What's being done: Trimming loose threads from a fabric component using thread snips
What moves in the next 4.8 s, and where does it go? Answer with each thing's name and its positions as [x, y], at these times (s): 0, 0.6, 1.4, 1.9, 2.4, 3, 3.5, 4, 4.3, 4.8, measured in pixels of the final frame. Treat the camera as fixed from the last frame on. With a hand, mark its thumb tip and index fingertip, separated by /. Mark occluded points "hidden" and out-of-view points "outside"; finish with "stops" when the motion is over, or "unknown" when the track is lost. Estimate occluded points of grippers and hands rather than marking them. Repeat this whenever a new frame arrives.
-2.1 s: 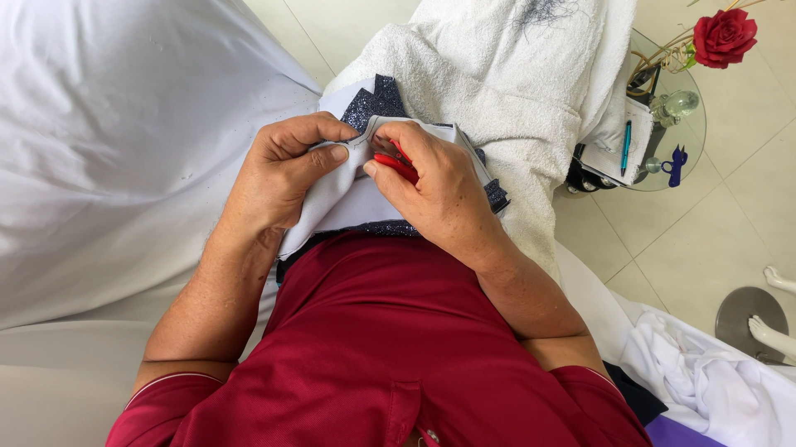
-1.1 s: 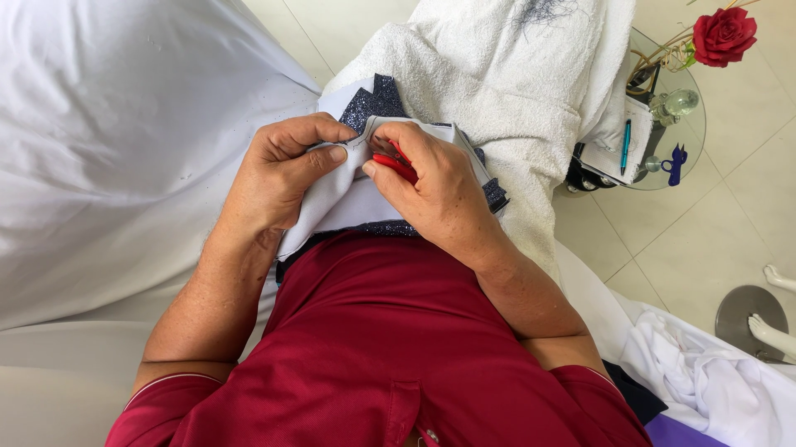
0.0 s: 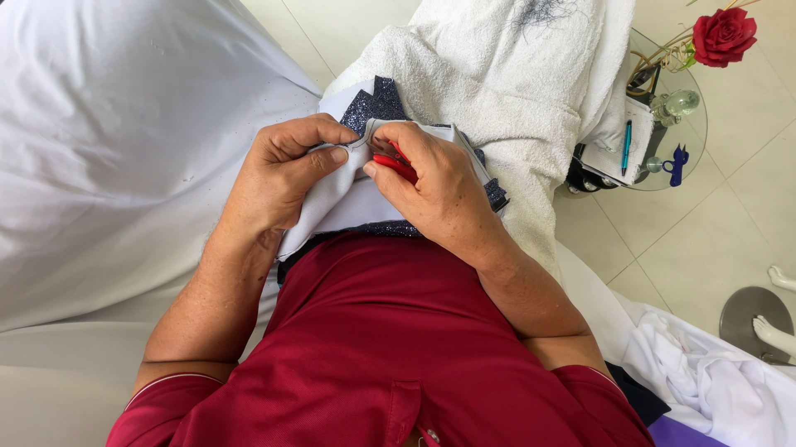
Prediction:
red thread snips: [394, 163] [394, 158] [409, 123] [394, 156] stops
right hand: [374, 158]/[374, 141] [372, 161]/[368, 148] [383, 129]/[385, 110] [376, 160]/[387, 138] stops

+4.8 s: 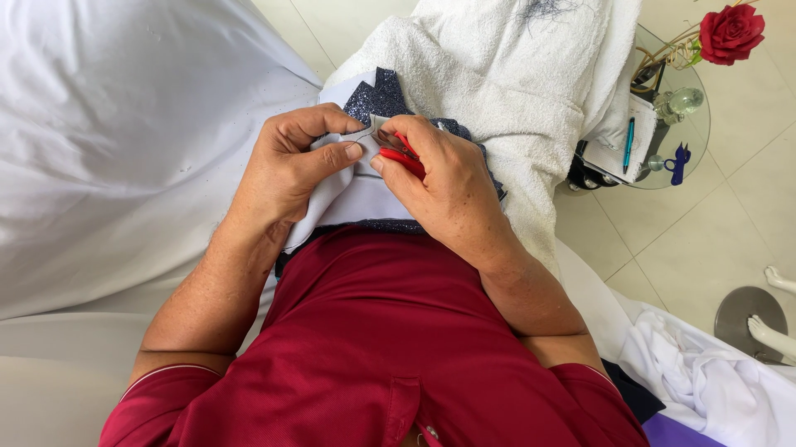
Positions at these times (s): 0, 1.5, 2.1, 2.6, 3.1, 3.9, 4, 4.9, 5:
red thread snips: [400, 154] [402, 155] [402, 155] [397, 147] [419, 155] [589, 42] outside [394, 158] [395, 156]
light grey fabric piece with navy glitter trim: [363, 186] [365, 189] [363, 189] [364, 186] [368, 181] [392, 180] [395, 182] [353, 192] [354, 192]
left hand: [364, 150]/[366, 130] [365, 151]/[367, 135] [366, 150]/[365, 135] [371, 146]/[373, 134] [368, 141]/[376, 123] [362, 140]/[367, 138] [353, 147]/[348, 142] [372, 153]/[371, 142] [372, 154]/[372, 142]
right hand: [380, 158]/[387, 133] [380, 160]/[390, 136] [381, 153]/[383, 136] [378, 144]/[378, 121] [385, 135]/[383, 117] outside outside [381, 157]/[377, 134] [382, 156]/[381, 134]

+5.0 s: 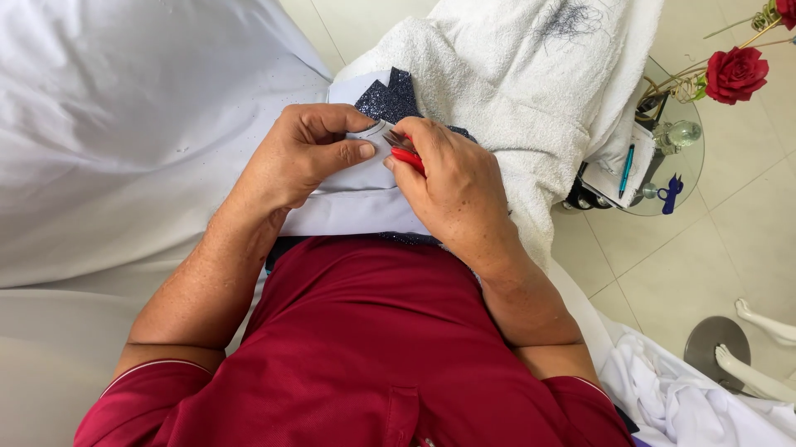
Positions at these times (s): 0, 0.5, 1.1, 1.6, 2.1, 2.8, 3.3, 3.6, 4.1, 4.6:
red thread snips: [407, 156] [407, 156] [408, 156] [410, 157] [426, 156] [415, 158] [418, 159] [423, 159] [428, 154] [423, 162]
light grey fabric piece with navy glitter trim: [361, 189] [366, 188] [367, 188] [367, 189] [377, 188] stops
left hand: [384, 152]/[385, 139] [385, 155]/[389, 142] [383, 154]/[386, 143] [384, 153]/[387, 145] [378, 151]/[386, 139] [378, 153]/[387, 136] [380, 156]/[388, 141] [377, 157]/[386, 144] [374, 160]/[384, 148] [368, 164]/[385, 142]
right hand: [393, 155]/[396, 132] [393, 155]/[398, 129] [393, 155]/[397, 129] [389, 154]/[396, 129] [405, 152]/[411, 124] [399, 153]/[402, 134] [400, 157]/[402, 134] [399, 158]/[403, 129] [403, 161]/[407, 123] [404, 159]/[407, 135]

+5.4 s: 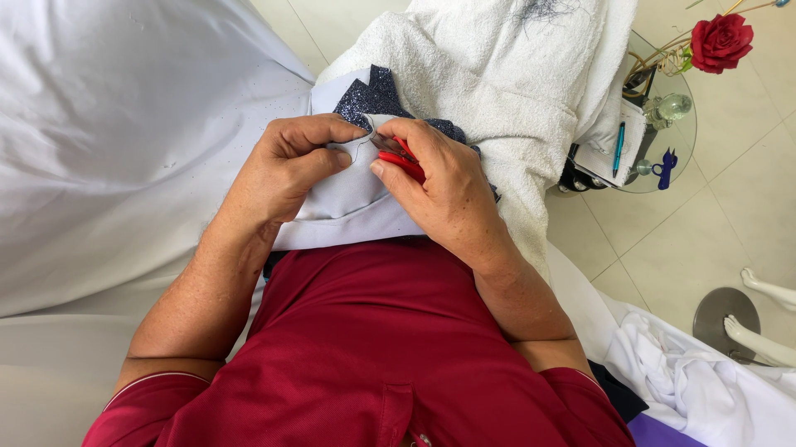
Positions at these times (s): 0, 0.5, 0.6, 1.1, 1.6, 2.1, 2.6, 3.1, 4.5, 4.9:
left hand: [347, 163]/[361, 139] [352, 165]/[368, 145] [353, 165]/[370, 145] [352, 163]/[371, 147] [350, 166]/[370, 147] [360, 157]/[371, 136] [361, 159]/[368, 135] [361, 160]/[368, 136] [368, 160]/[374, 134] [368, 160]/[374, 134]
right hand: [377, 158]/[377, 131] [382, 166]/[386, 131] [379, 159]/[384, 125] [379, 162]/[384, 128] [391, 168]/[388, 134] [382, 159]/[384, 129] [380, 159]/[384, 132] [382, 157]/[383, 133] [379, 155]/[378, 123] [376, 152]/[369, 111]

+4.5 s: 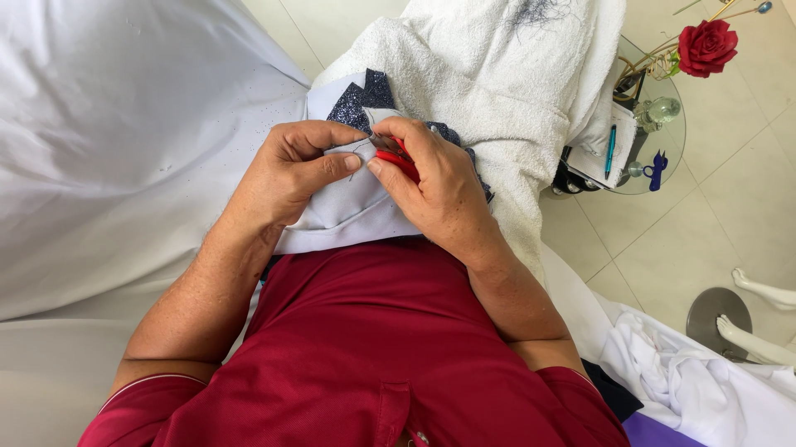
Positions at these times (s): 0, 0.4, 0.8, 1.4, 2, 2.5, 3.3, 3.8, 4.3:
red thread snips: [396, 156] [383, 150] [421, 179] [428, 158] [401, 174] [410, 167] [425, 138] [434, 122] [388, 160]
light grey fabric piece with navy glitter trim: [353, 192] [354, 192] [354, 186] [363, 185] [355, 186] [354, 179] [378, 181] [362, 179] [346, 190]
left hand: [365, 161]/[370, 136] [365, 161]/[370, 135] [360, 148]/[369, 138] [356, 140]/[367, 134] [350, 136]/[360, 138] [348, 136]/[360, 135] [327, 142]/[333, 136] [350, 151]/[355, 134] [350, 156]/[367, 137]
right hand: [375, 156]/[374, 124] [373, 153]/[365, 112] [378, 169]/[394, 164] [403, 165]/[398, 173] [376, 146]/[364, 133] [375, 140]/[370, 129] [574, 34]/[594, 40] [412, 134]/[419, 95] [372, 168]/[385, 147]

